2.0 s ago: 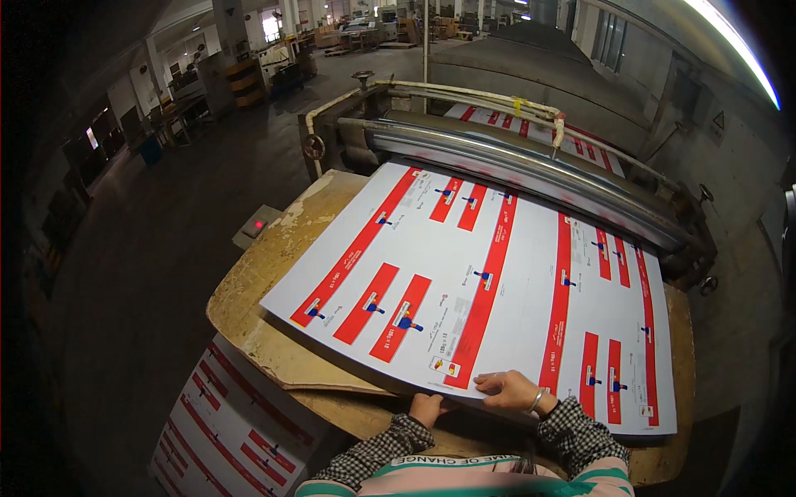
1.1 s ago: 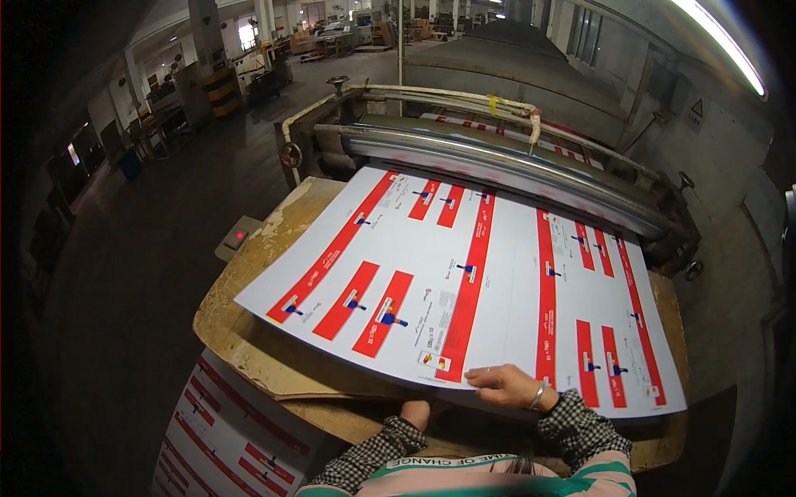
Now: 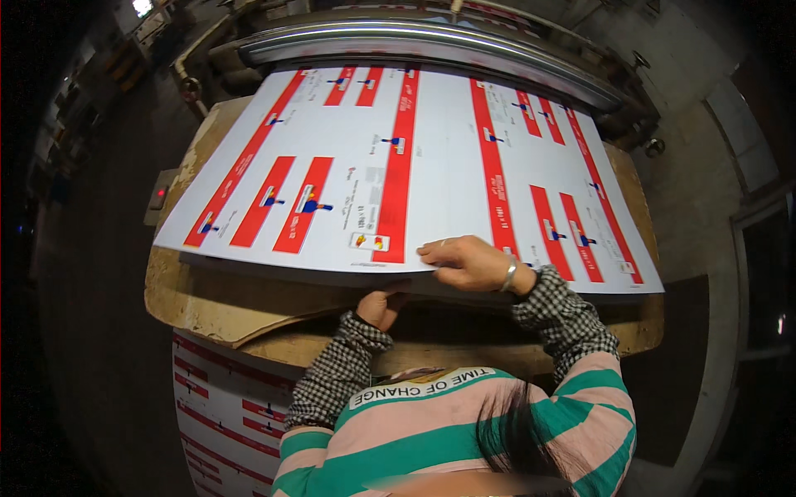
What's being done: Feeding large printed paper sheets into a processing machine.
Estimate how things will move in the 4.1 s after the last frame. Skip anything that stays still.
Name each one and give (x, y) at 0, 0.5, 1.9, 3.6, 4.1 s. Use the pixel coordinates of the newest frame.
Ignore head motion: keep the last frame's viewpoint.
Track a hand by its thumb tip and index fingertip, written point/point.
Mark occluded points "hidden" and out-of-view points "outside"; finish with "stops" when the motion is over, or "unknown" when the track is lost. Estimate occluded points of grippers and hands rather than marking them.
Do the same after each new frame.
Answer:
red and white printed sheet: (429, 155) (444, 134) hidden hidden hidden
red and white printed sheet: hidden hidden hidden (407, 212) (432, 176)
left hand: (398, 284)/(402, 271) (416, 301)/(414, 281) (414, 298)/(415, 281) (434, 314)/(430, 289) (424, 314)/(423, 293)
right hand: (443, 270)/(430, 259) (437, 279)/(426, 238) (446, 279)/(435, 268) (445, 313)/(425, 260) (445, 301)/(435, 291)

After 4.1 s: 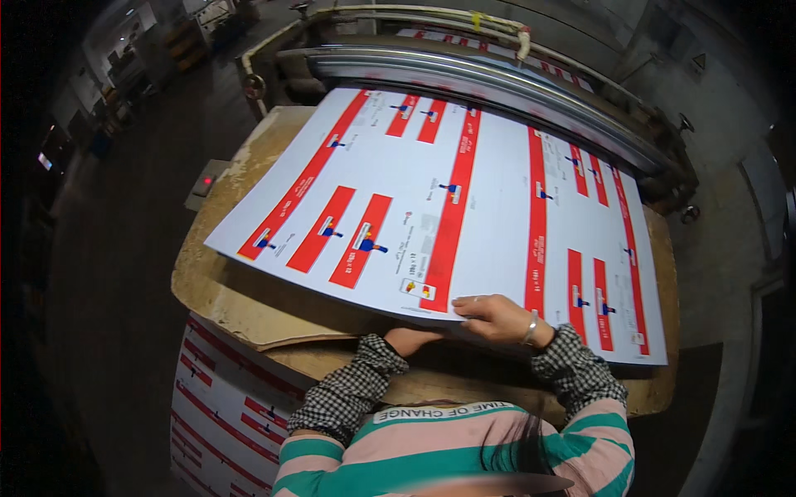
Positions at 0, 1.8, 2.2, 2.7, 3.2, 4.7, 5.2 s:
red and white printed sheet: hidden (477, 212) (479, 204) (482, 138) hidden hidden hidden
red and white printed sheet: hidden hidden hidden (461, 232) (475, 204) hidden hidden
red and white printed sheet: hidden hidden hidden hidden hidden (442, 271) (460, 229)
right hand: (468, 325)/(460, 314) (473, 322)/(462, 305) (468, 325)/(458, 319) (458, 344)/(443, 288) (468, 322)/(459, 312) (450, 310)/(450, 271) (476, 303)/(462, 291)

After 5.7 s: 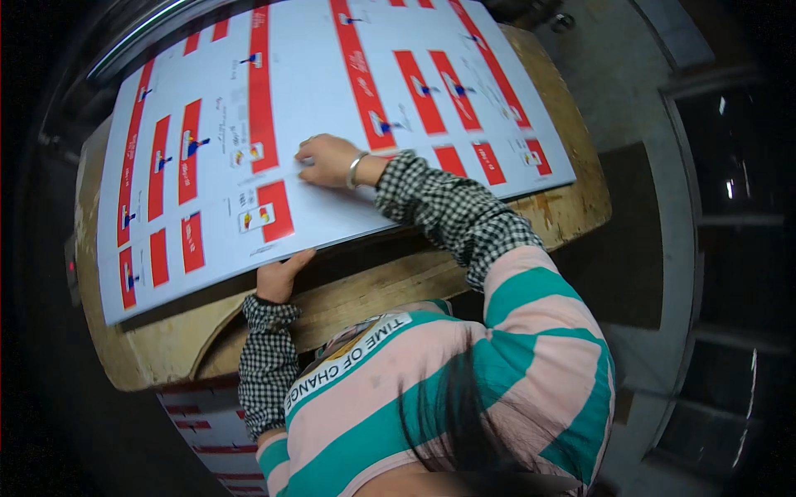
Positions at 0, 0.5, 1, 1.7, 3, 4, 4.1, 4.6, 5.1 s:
red and white printed sheet: (298, 81) (306, 8) hidden hidden hidden hidden hidden hidden hidden
red and white printed sheet: (323, 214) (304, 103) (301, 83) hidden hidden hidden hidden hidden hidden
red and white printed sheet: hidden hidden (327, 235) (278, 104) hidden hidden hidden hidden hidden
red and white printed sheet: hidden hidden hidden (323, 237) (280, 102) hidden hidden hidden hidden
red and white printed sheet: hidden hidden hidden hidden hidden (274, 100) (271, 109) (287, 66) hidden
red and white printed sheet: hidden hidden hidden hidden hidden (252, 253) (252, 253) (252, 253) (281, 105)
left hand: (309, 254)/(299, 233) (304, 257)/(297, 241) (315, 261)/(307, 243) (321, 262)/(315, 243) (326, 256)/(321, 236) (321, 263)/(316, 247) (321, 263)/(316, 246) (320, 259)/(311, 237) (324, 273)/(320, 256)
right hand: (303, 176)/(302, 161) (315, 207)/(318, 205) (320, 213)/(311, 206) (316, 220)/(310, 215) (323, 232)/(310, 230) (316, 223)/(306, 220) (319, 236)/(310, 231) (307, 235)/(292, 205) (313, 217)/(300, 210)

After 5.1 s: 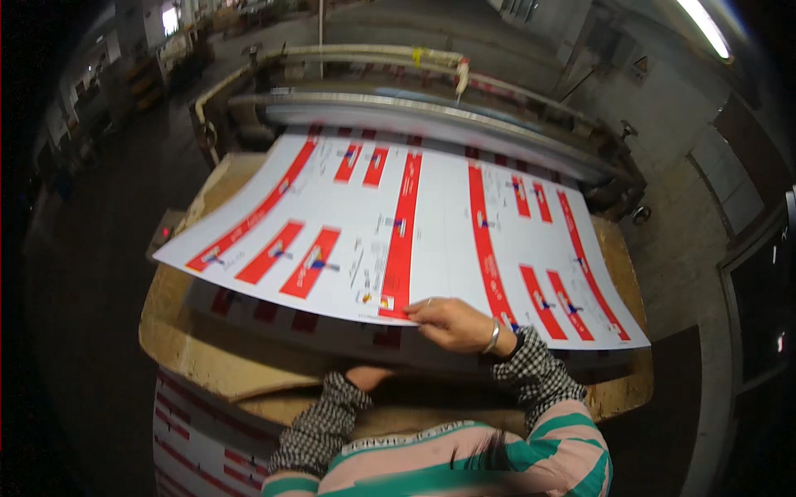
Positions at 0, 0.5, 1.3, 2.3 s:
red and white printed sheet: (398, 342) (398, 342) (406, 362) (475, 272)
red and white printed sheet: hidden hidden (352, 403) (443, 381)
left hand: (401, 378)/(401, 363) (415, 394)/(411, 370) (409, 424)/(415, 418) (407, 459)/(404, 441)
right hand: (424, 330)/(415, 320) (422, 333)/(418, 320) (454, 414)/(438, 402) (446, 453)/(431, 433)

